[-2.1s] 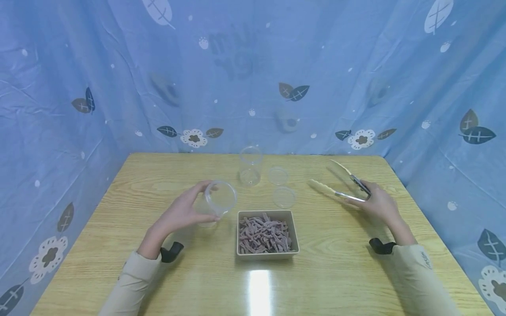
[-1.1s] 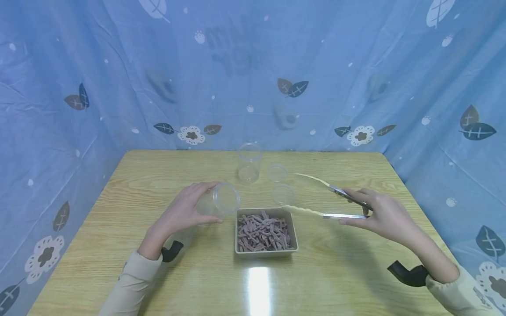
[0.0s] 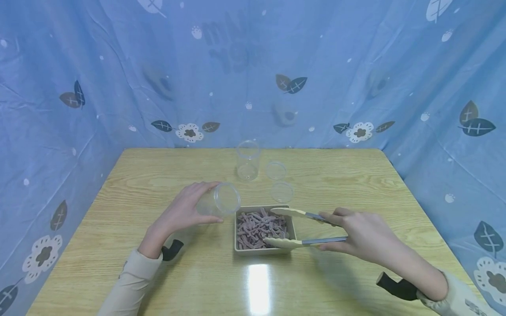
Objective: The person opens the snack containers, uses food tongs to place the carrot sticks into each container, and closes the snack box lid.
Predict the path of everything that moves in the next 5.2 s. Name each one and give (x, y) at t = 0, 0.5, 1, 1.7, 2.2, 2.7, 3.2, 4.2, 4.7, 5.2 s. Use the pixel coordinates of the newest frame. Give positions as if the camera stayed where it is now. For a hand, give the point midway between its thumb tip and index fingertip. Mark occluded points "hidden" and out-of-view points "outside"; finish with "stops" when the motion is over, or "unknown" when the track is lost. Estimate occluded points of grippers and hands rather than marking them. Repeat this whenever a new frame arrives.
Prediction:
clear plastic jar: (219, 202) (219, 202) (219, 202) (222, 205) (228, 213) (235, 217) (234, 215) (233, 214) (229, 215) (227, 215)
metal tongs with cream tips: (315, 229) (312, 225) (307, 227) (313, 227) (315, 224) (305, 220) (301, 214) (306, 213) (312, 217) (310, 215)
bunch of purple snack sticks: hidden hidden hidden (271, 223) (271, 218) (263, 215) (258, 211) (221, 217) (217, 219) (216, 218)
left hand: (222, 202) (222, 202) (221, 203) (225, 206) (231, 214) (241, 219) (240, 216) (238, 214) (233, 215) (232, 216)
right hand: (321, 235) (314, 230) (311, 233) (318, 230) (321, 228) (311, 223) (307, 216) (312, 215) (320, 219) (313, 218)

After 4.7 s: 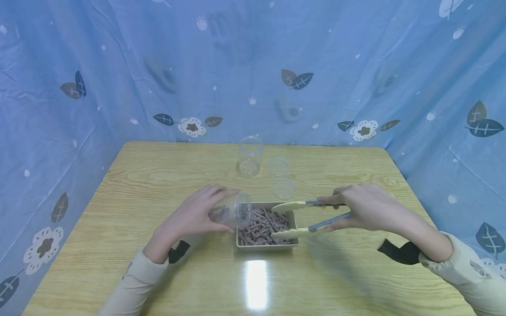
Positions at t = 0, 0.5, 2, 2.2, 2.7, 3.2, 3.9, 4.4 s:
clear plastic jar: (232, 212) (230, 212) (227, 212) (227, 212) (231, 213) (237, 216) (242, 215) (244, 214)
metal tongs with cream tips: (316, 215) (314, 213) (312, 214) (315, 217) (320, 216) (321, 213) (312, 213) (305, 211)
bunch of purple snack sticks: hidden hidden hidden (280, 226) (275, 222) (272, 216) (264, 211) (259, 210)
left hand: (236, 212) (235, 213) (231, 212) (231, 212) (236, 215) (242, 217) (248, 216) (250, 216)
right hand: (324, 218) (317, 216) (317, 216) (321, 218) (329, 217) (330, 214) (321, 212) (314, 211)

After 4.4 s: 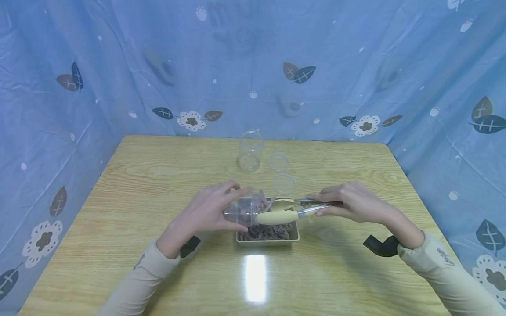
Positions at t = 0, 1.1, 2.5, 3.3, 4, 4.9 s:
clear plastic jar: (244, 210) (251, 209) (238, 201) (246, 207) (226, 186) (231, 191)
metal tongs with cream tips: (306, 208) (289, 207) (317, 200) (304, 203) (320, 203) (305, 209)
bunch of purple snack sticks: (259, 206) (244, 209) hidden hidden hidden hidden
left hand: (250, 212) (261, 211) (242, 201) (253, 209) (227, 187) (234, 192)
right hand: (315, 208) (297, 209) (330, 201) (312, 204) (332, 205) (311, 213)

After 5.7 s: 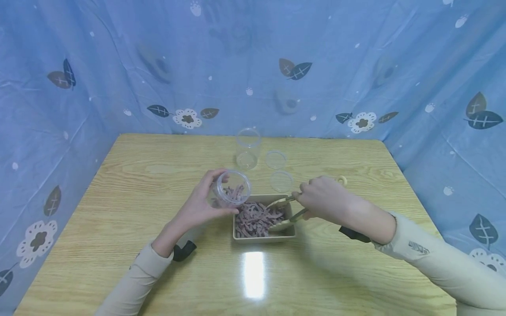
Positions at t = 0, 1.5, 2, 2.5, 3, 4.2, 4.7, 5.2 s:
clear plastic jar: (230, 190) (232, 195) (230, 196) (232, 201) (233, 202) (245, 202) (240, 199) (236, 199)
metal tongs with cream tips: (296, 207) (302, 205) (306, 205) (313, 206) (315, 202) (289, 193) (288, 194) (297, 195)
bunch of purple snack sticks: hidden (270, 214) (271, 214) (266, 212) (264, 209) (240, 204) hidden hidden
left hand: (232, 193) (236, 196) (235, 197) (236, 201) (239, 203) (251, 204) (249, 202) (243, 200)
right hand: (304, 210) (308, 207) (315, 209) (321, 209) (325, 206) (294, 197) (294, 198) (307, 198)

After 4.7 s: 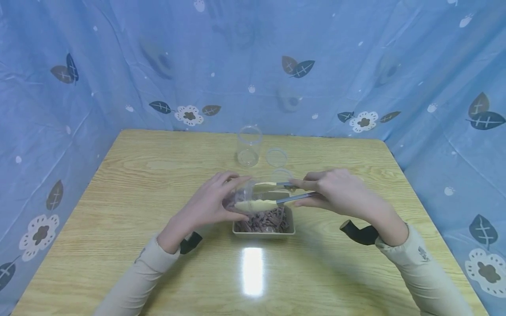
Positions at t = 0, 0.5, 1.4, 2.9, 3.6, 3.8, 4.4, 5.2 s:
clear plastic jar: (241, 196) (237, 196) (223, 179) (228, 183) (228, 182) (228, 182) (228, 182) (235, 194)
metal tongs with cream tips: (289, 192) (298, 193) (312, 200) (296, 204) (297, 204) (298, 203) (303, 199) (312, 203)
left hand: (250, 199) (244, 198) (224, 176) (230, 182) (231, 181) (231, 182) (230, 183) (241, 195)
right hand: (295, 196) (308, 196) (320, 204) (307, 209) (305, 206) (305, 205) (310, 203) (322, 204)

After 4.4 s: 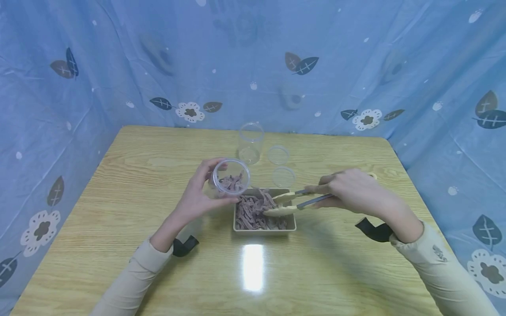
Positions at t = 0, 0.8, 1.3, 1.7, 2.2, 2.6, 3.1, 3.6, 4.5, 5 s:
clear plastic jar: (229, 180) (236, 193) (245, 195) (246, 189) (226, 174) (218, 169) (225, 175) (228, 178) (227, 177) (233, 185)
metal tongs with cream tips: (305, 198) (314, 203) (309, 187) (297, 182) (316, 180) (312, 196) (304, 201) (297, 203) (307, 197) (317, 190)
bunch of purple snack sticks: (266, 204) (265, 208) (258, 191) (237, 192) hidden hidden hidden hidden hidden hidden
bunch of purple snack sticks: hidden hidden hidden hidden hidden hidden hidden hidden (268, 205) (271, 193)
left hand: (232, 181) (242, 194) (253, 196) (254, 193) (229, 171) (215, 162) (225, 170) (229, 174) (229, 175) (238, 185)
right hand: (312, 202) (325, 204) (321, 189) (307, 184) (329, 183) (319, 199) (309, 203) (303, 207) (313, 202) (328, 191)

